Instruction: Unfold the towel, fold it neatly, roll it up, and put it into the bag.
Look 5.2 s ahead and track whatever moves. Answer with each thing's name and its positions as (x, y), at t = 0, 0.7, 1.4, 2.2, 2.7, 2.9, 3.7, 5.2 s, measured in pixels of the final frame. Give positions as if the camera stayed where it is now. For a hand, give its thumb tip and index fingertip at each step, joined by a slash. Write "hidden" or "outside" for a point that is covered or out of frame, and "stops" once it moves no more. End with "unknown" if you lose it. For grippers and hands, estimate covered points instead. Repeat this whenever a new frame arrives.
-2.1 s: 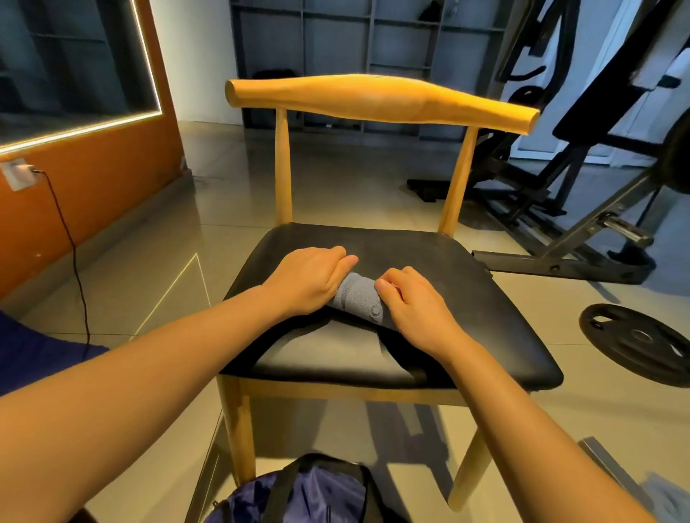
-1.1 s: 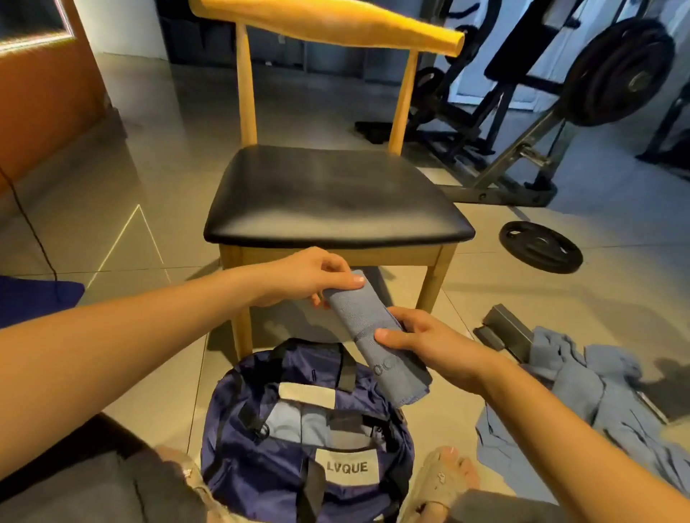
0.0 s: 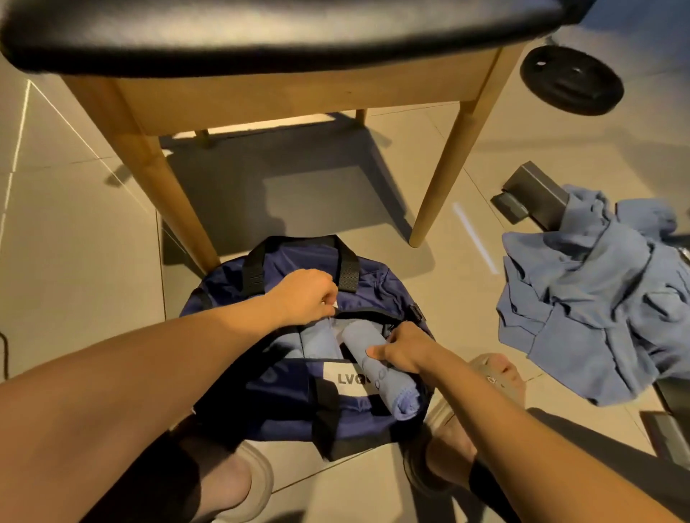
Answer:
rolled blue-grey towel: (379, 367) (347, 331) (356, 347) (363, 343) (351, 336) (351, 336) hidden hidden
blue-grey Yoga Fitness towel: hidden hidden hidden (618, 286) (618, 286) (618, 286) (636, 273) outside
navy duffel bag: (310, 350) (309, 346) (310, 345) (308, 346) (305, 344) (312, 348) (289, 261) (289, 261)
left hand: (334, 308)/(328, 305) (337, 294)/(338, 291) (356, 338)/(341, 303) (362, 357)/(346, 303) (347, 311)/(338, 315) (351, 288)/(346, 296) (597, 285)/(580, 269) outside
right hand: (369, 350)/(398, 347) (348, 319)/(343, 318) (388, 365)/(382, 357) (402, 389)/(402, 394) (387, 363)/(389, 360) (392, 336)/(396, 339) (666, 291)/(688, 276) outside

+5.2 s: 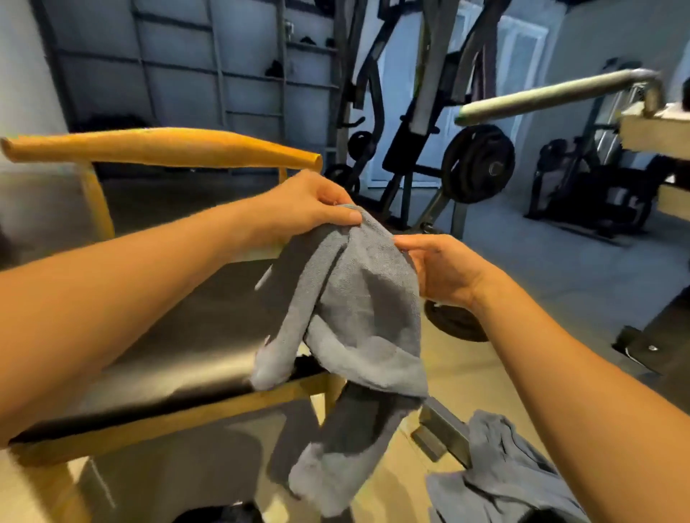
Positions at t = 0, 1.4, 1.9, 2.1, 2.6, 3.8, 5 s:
blue-grey Yoga Fitness towel: (356, 329) (187, 336) (177, 311) (166, 284) (166, 256) (195, 314) (197, 311)
left hand: (361, 219)/(352, 228) (94, 350)/(92, 347) (57, 234)/(66, 244) (41, 221)/(45, 232) (15, 185)/(26, 201) (81, 343)/(84, 348) (161, 304)/(162, 318)
right hand: (390, 243)/(363, 248) (228, 318)/(216, 321) (192, 286)/(198, 288) (171, 232)/(192, 239) (235, 177)/(241, 184) (288, 283)/(294, 289) (263, 313)/(263, 316)

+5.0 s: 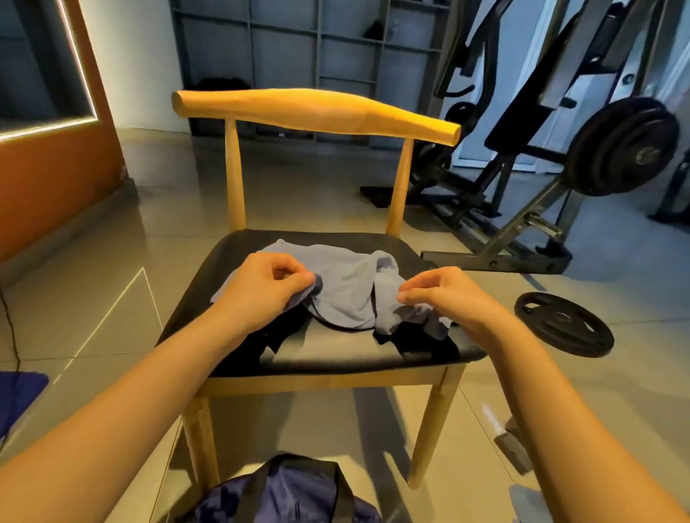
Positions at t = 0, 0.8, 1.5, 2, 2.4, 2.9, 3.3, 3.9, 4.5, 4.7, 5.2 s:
blue-grey Yoga Fitness towel: (347, 286) (349, 285) (340, 300) (351, 309) (354, 311) (364, 297) (359, 284) (376, 292) (367, 293) (368, 290) (361, 282)
left hand: (310, 272)/(308, 286) (310, 236)/(319, 233) (317, 248)/(325, 251) (324, 253)/(332, 254) (322, 256)/(337, 254) (330, 291)/(329, 281) (296, 313)/(292, 309) (336, 285)/(335, 290) (458, 304)/(417, 328) (436, 299)/(404, 326) (351, 315)/(342, 318)
right hand: (400, 296)/(398, 299) (398, 232)/(394, 232) (343, 260)/(329, 252) (338, 259)/(335, 259) (336, 254)/(336, 248) (379, 228)/(375, 246) (412, 218)/(400, 218) (422, 239)/(411, 237) (435, 259)/(423, 259) (440, 255)/(428, 255) (437, 263)/(429, 262)

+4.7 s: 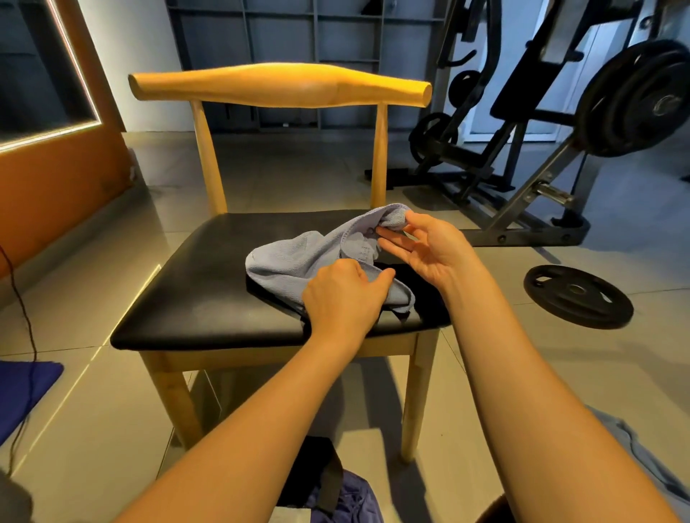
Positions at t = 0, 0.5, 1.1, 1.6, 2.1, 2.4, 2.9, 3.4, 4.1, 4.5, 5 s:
blue-grey Yoga Fitness towel: (327, 259) (321, 251) (302, 259) (292, 266) (290, 265) (281, 259) (282, 236) (229, 173) (233, 190) (215, 108) (239, 271)
left hand: (393, 263)/(362, 293) (313, 286)/(303, 289) (248, 272)/(243, 272) (250, 319)/(243, 293) (214, 281)/(212, 284) (190, 258)/(189, 259) (171, 229)/(168, 229) (106, 54)/(110, 44) (102, 50)/(105, 45) (68, 42)/(76, 34) (139, 322)/(134, 320)
right hand: (402, 219)/(390, 220) (401, 228)/(392, 227) (381, 213)/(379, 224) (380, 229)/(376, 236) (383, 224)/(381, 234) (371, 230)/(362, 230) (388, 188)/(380, 193) outside (390, 42)/(382, 33) (378, 34)/(364, 34) (351, 316)/(348, 321)

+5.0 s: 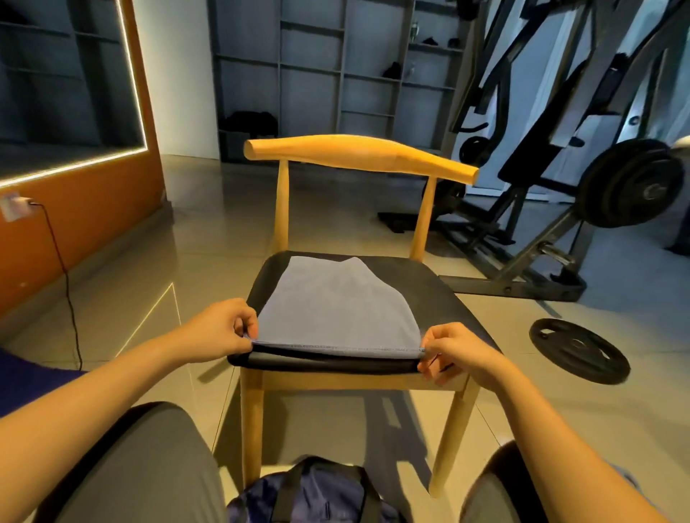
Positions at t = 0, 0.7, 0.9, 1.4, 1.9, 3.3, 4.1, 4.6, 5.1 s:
blue-grey Yoga Fitness towel: (336, 310) (345, 333) (352, 335) (348, 337) (341, 342) (338, 341) (334, 343) (335, 330) (339, 334)
left hand: (252, 345)/(252, 343) (341, 314)/(329, 319) (397, 290)/(377, 294) (365, 297)/(356, 304) (358, 306)/(353, 315) (338, 292)/(323, 272) (300, 255)/(297, 254) (300, 256)/(295, 260) (297, 258)/(291, 258)
right hand: (424, 354)/(421, 359) (428, 331)/(425, 338) (421, 312)/(420, 317) (396, 298)/(400, 303) (390, 301)/(397, 305) (385, 285)/(382, 277) (393, 277)/(400, 284) (400, 265)/(400, 270) (396, 266)/(399, 269)

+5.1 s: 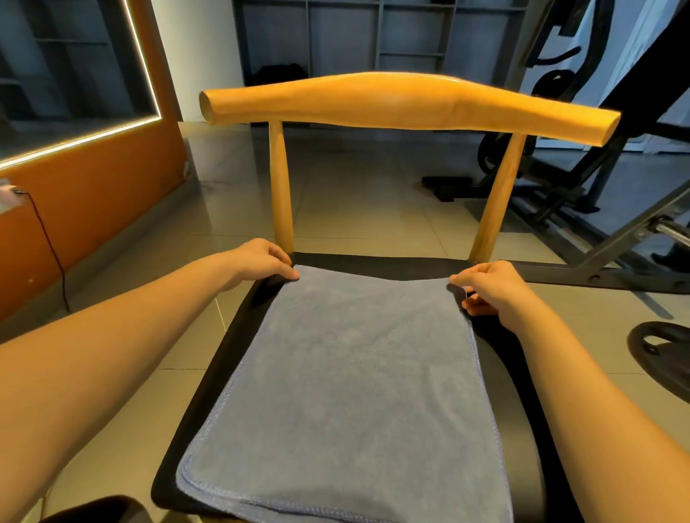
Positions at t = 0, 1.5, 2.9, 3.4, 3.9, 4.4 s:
blue-grey Yoga Fitness towel: (361, 388) (357, 382) (367, 401) (371, 388) (370, 372) (365, 375)
left hand: (300, 270)/(294, 269) (235, 351)/(243, 346) (266, 350)/(273, 343) (291, 339)/(274, 337) (295, 397)/(273, 415) (294, 429)/(309, 414)
right hand: (450, 282)/(455, 286) (511, 387)/(505, 392) (479, 367)/(489, 368) (471, 345)/(484, 337) (405, 261)/(406, 245) (349, 458)/(362, 441)

